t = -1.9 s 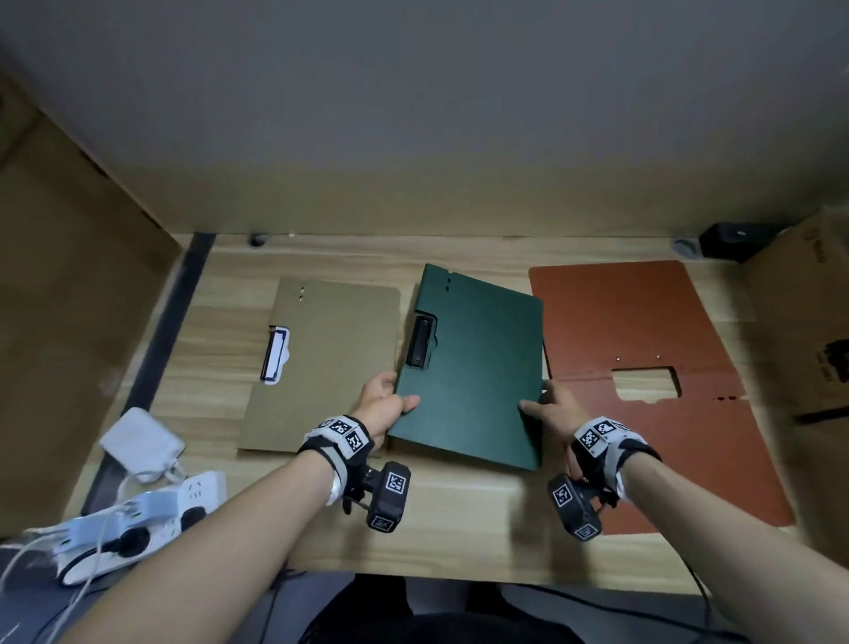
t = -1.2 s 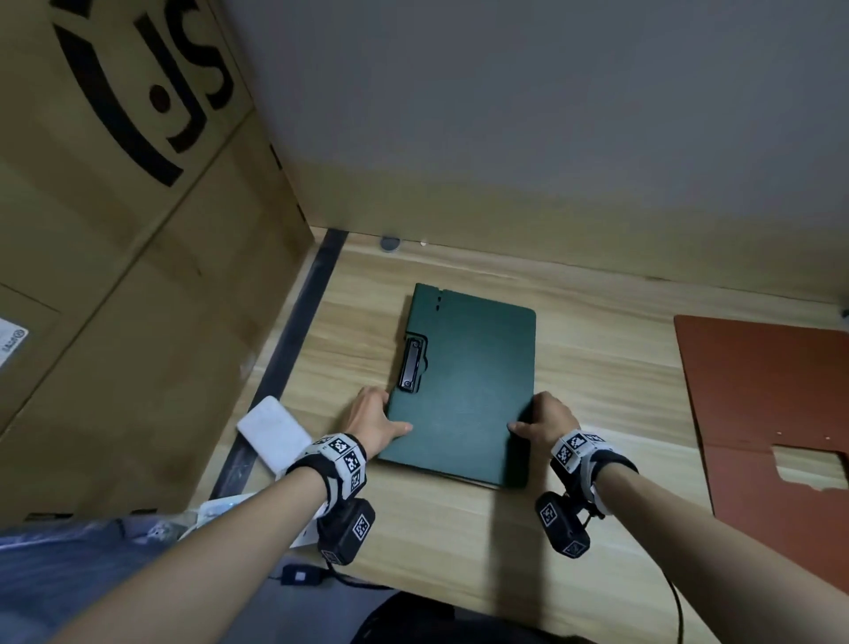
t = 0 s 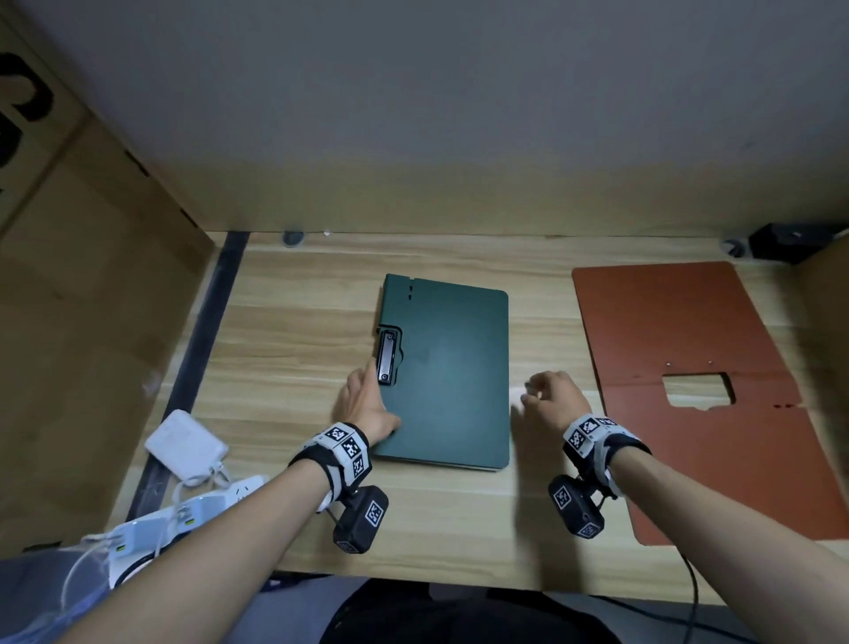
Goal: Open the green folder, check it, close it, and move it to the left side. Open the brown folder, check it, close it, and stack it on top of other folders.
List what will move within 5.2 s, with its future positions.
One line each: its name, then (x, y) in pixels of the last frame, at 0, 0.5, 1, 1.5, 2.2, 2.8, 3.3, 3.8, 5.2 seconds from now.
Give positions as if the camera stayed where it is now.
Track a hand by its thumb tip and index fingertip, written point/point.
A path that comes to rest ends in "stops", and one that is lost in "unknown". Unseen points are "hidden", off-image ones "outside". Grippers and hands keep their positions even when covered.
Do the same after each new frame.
green folder: (444, 372) (536, 394) stops
brown folder: (696, 385) (682, 397) (634, 408) (576, 399) (589, 250) (510, 360) (506, 380) (512, 380) (584, 392)
left hand: (397, 424)/(370, 359) (467, 405)/(450, 367) (571, 387)/(563, 400) (611, 310)/(608, 312) (563, 256)/(581, 250) (486, 427)/(493, 428) (462, 433)/(475, 424) (400, 423)/(382, 375) (548, 425)/(538, 401)
right hand: (524, 399)/(530, 389) (615, 400)/(661, 397) (597, 401)/(619, 399) (686, 317)/(680, 298) (726, 253)/(725, 252) (598, 456)/(577, 396) (558, 434)/(563, 401) (551, 431)/(560, 389) (694, 429)/(686, 412)

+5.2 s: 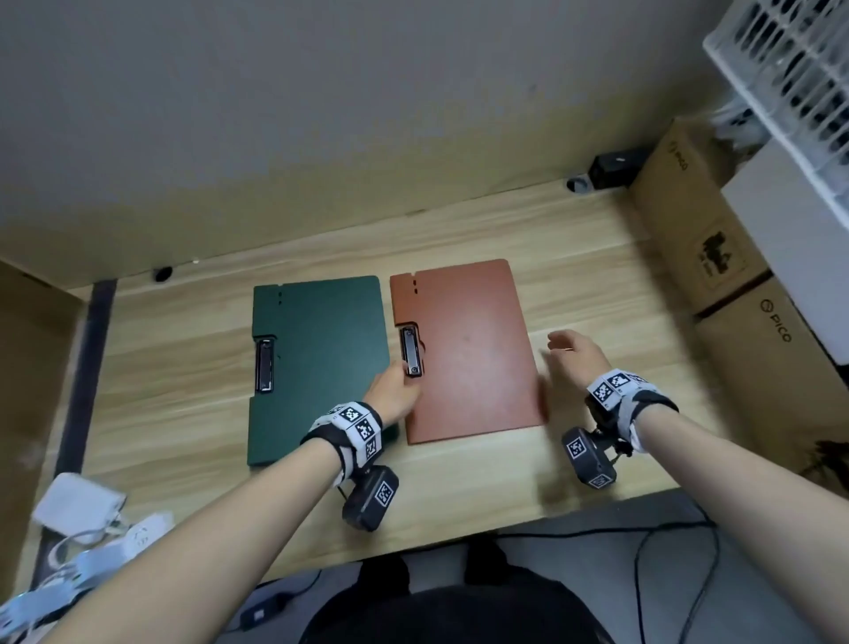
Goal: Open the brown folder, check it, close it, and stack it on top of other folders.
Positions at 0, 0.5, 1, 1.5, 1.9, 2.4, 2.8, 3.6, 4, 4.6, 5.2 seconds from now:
brown folder: (467, 349) (459, 350) (335, 351) (320, 363) (323, 361) (317, 365) (313, 360) (318, 309) (309, 316) (318, 319) (329, 313)
left hand: (414, 388)/(410, 369) (414, 390)/(406, 381) (281, 393)/(268, 377) (255, 388)/(254, 382) (282, 356)/(263, 356) (264, 352)/(255, 363) (265, 342)/(266, 344) (251, 289)/(235, 260) (181, 232)/(224, 237) (266, 259)/(255, 226) (274, 286)/(237, 220)
right hand: (552, 356)/(548, 343) (516, 372)/(533, 360) (383, 374)/(407, 359) (373, 371)/(387, 361) (353, 360)/(376, 355) (344, 343)/(360, 338) (345, 336)/(352, 319) (375, 287)/(385, 242) (364, 209)/(371, 232) (387, 212)/(368, 225) (384, 311)/(385, 282)

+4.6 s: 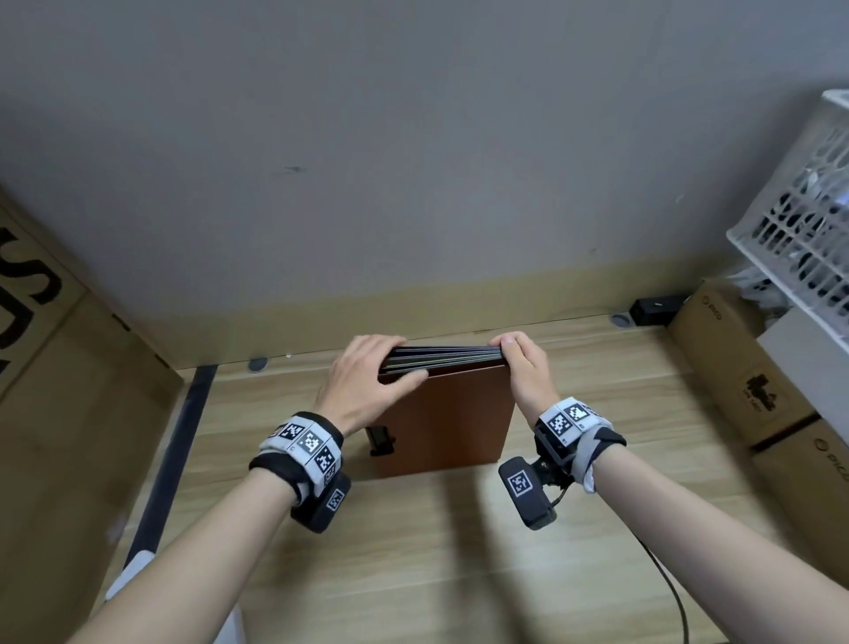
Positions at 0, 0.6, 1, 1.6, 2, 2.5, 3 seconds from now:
brown folder: (444, 420) (447, 415) (436, 407) (317, 416) (264, 426) (248, 417) (247, 416)
left hand: (419, 368)/(404, 341) (417, 389)/(393, 336) (388, 423)/(373, 394) (267, 397)/(268, 395) (219, 400)/(215, 410) (205, 398)/(208, 409) (206, 397)/(200, 400)
right hand: (504, 339)/(489, 348) (486, 418)/(487, 392) (484, 414)/(485, 398) (361, 406)/(367, 400) (298, 417)/(312, 408) (280, 401)/(290, 410) (272, 398)/(283, 404)

